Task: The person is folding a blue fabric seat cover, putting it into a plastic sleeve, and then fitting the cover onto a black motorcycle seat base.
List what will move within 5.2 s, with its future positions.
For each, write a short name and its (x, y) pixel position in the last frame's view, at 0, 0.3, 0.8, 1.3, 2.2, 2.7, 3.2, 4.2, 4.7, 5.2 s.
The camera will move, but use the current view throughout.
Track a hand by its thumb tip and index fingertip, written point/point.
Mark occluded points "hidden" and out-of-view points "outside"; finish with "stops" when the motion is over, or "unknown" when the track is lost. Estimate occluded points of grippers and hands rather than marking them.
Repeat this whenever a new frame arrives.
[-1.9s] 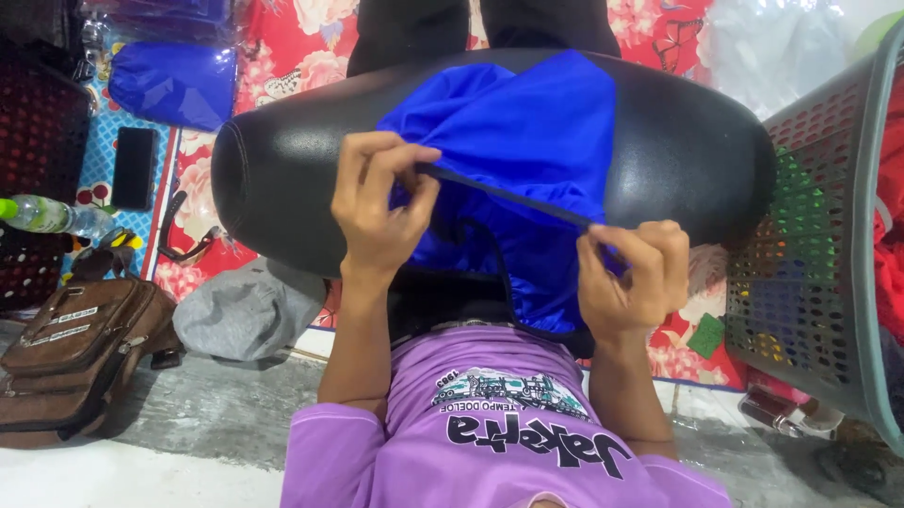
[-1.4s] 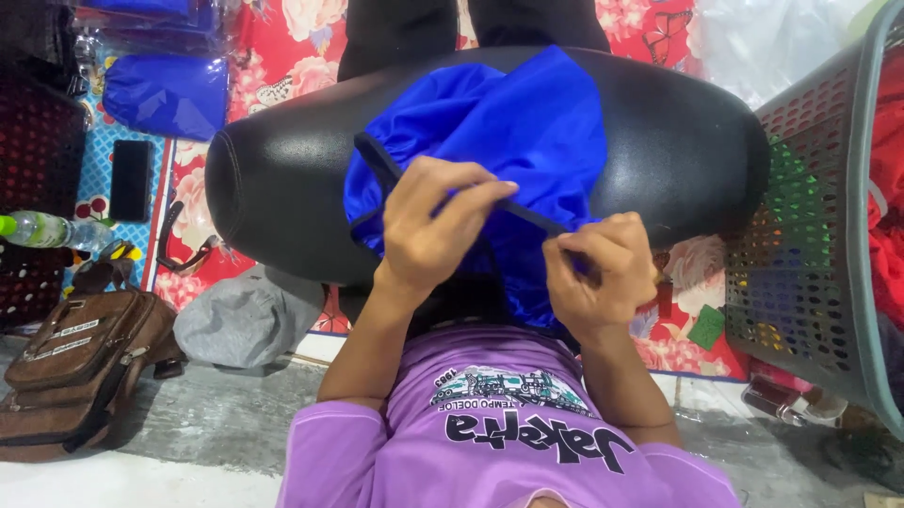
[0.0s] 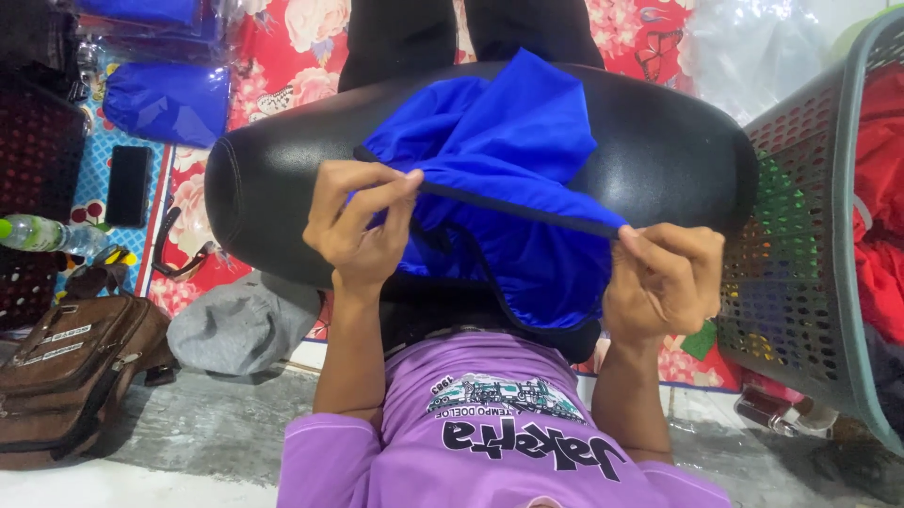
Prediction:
blue fabric seat cover: (494, 186) (486, 180) (485, 184) (486, 174) (484, 169) (497, 173) (490, 172) (486, 168) stops
left hand: (420, 161)/(423, 173) (463, 194)/(470, 192) (460, 205)/(462, 203) (473, 212)/(480, 194) (502, 194)/(508, 202) (442, 158)/(441, 172) (474, 170)/(479, 171) (473, 209)/(491, 180) (482, 199)/(505, 195) (487, 180)/(495, 212)
right hand: (622, 214)/(622, 229) (568, 215)/(566, 202) (531, 243)/(541, 234) (579, 232)/(578, 252) (555, 217)/(550, 238) (610, 209)/(606, 225) (568, 215)/(573, 209) (558, 230)/(562, 247) (531, 240)/(528, 256) (522, 243)/(520, 263)

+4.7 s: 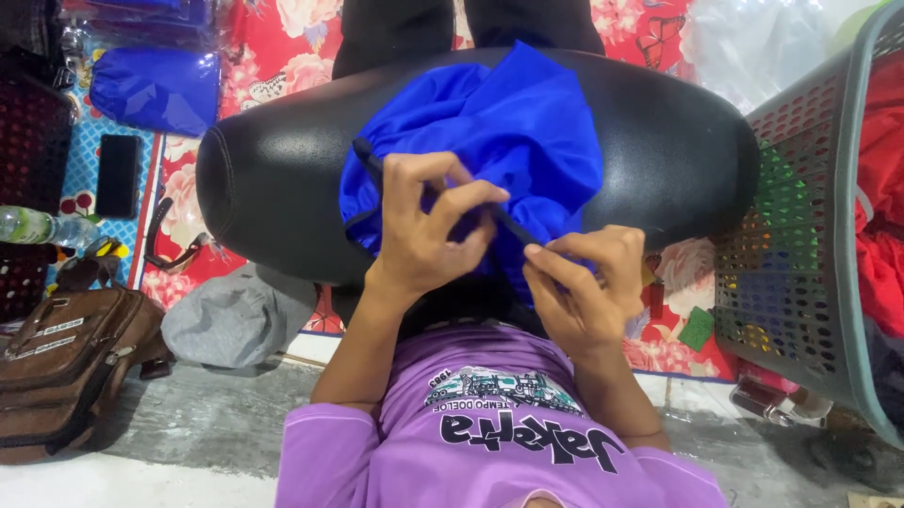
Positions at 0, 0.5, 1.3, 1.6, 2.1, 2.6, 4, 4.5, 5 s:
blue fabric seat cover: (483, 161) (485, 160) (479, 163) (474, 164) (466, 165) (478, 163) (475, 161) (459, 170) (467, 166)
left hand: (481, 193)/(504, 190) (486, 174)/(494, 207) (466, 173)/(464, 192) (421, 158)/(415, 175) (474, 192)/(480, 183) (488, 205)/(492, 198) (479, 206)/(474, 178) (533, 279)/(542, 251) (463, 286)/(484, 267)
right hand: (530, 235)/(528, 252) (521, 239)/(519, 258) (599, 211)/(591, 235) (622, 214)/(625, 234) (550, 222)/(560, 214) (563, 217)/(571, 212) (551, 224)/(548, 237) (529, 237)/(532, 239) (554, 233)/(559, 239)

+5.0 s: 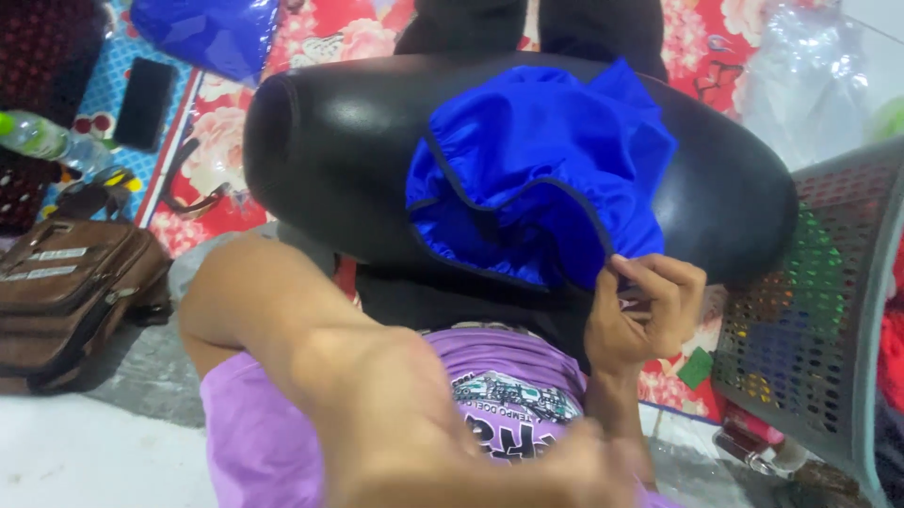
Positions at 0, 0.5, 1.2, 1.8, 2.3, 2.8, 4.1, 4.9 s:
blue fabric seat cover: (540, 172) (579, 167) (571, 175) (610, 215) (571, 209) (561, 196) (555, 196) (589, 187)
left hand: (545, 292)/(574, 278) (620, 272)/(653, 257) (558, 217)/(555, 225) (526, 192)/(520, 197) (463, 131)/(463, 128) (489, 79)/(492, 74) (456, 128)/(476, 120) (518, 130)/(543, 134)
right hand: (612, 256)/(620, 263) (637, 280)/(651, 300) (683, 248)/(684, 254) (681, 244)/(686, 262) (673, 243)/(674, 255) (566, 273)/(570, 268) (623, 229)/(632, 238) (582, 219)/(582, 226)

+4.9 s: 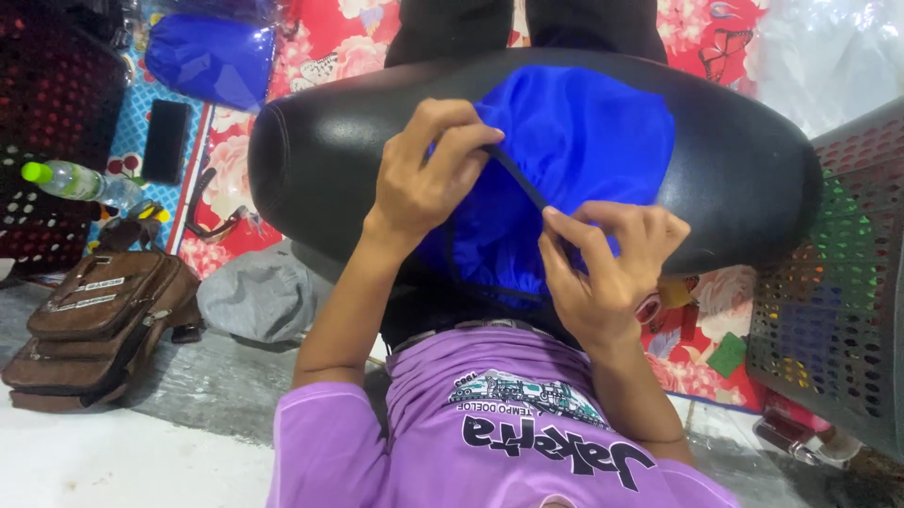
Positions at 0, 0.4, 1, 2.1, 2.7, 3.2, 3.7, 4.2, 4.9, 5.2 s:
blue fabric seat cover: (551, 176) (551, 177) (546, 176) (560, 194) (535, 205) (537, 200) (532, 192) (531, 195) (542, 194) (530, 197)
left hand: (476, 128)/(498, 129) (510, 176)/(520, 168) (506, 168)/(519, 160) (427, 141)/(423, 144) (470, 187)/(466, 183) (478, 196)/(509, 157) (533, 178)/(541, 187) (547, 172)/(550, 186) (577, 209)/(571, 177) (603, 234)/(582, 193)
right hand: (549, 208)/(549, 215) (545, 214)/(548, 209) (570, 210)/(573, 215) (684, 189)/(697, 202) (586, 214)/(587, 211) (597, 217)/(588, 226) (556, 241)/(581, 225) (642, 212)/(630, 208) (643, 213)/(655, 223) (610, 222)/(616, 236)

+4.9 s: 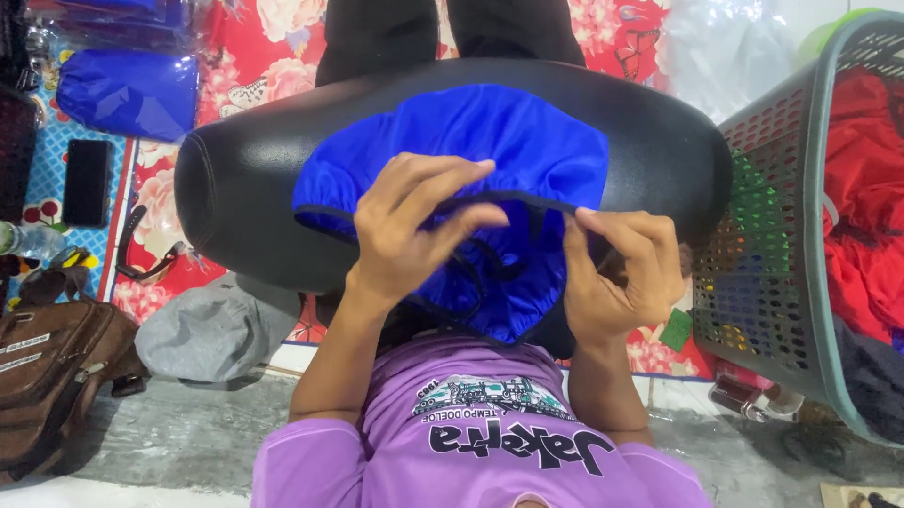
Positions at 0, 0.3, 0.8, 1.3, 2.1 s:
left hand: (507, 206)/(496, 176) (536, 228)/(509, 191) (481, 215)/(490, 211) (485, 215)/(486, 211) (418, 177)/(420, 183)
right hand: (571, 203)/(582, 212) (542, 215)/(548, 228) (538, 215)/(545, 204) (541, 215)/(535, 209) (576, 216)/(580, 231)

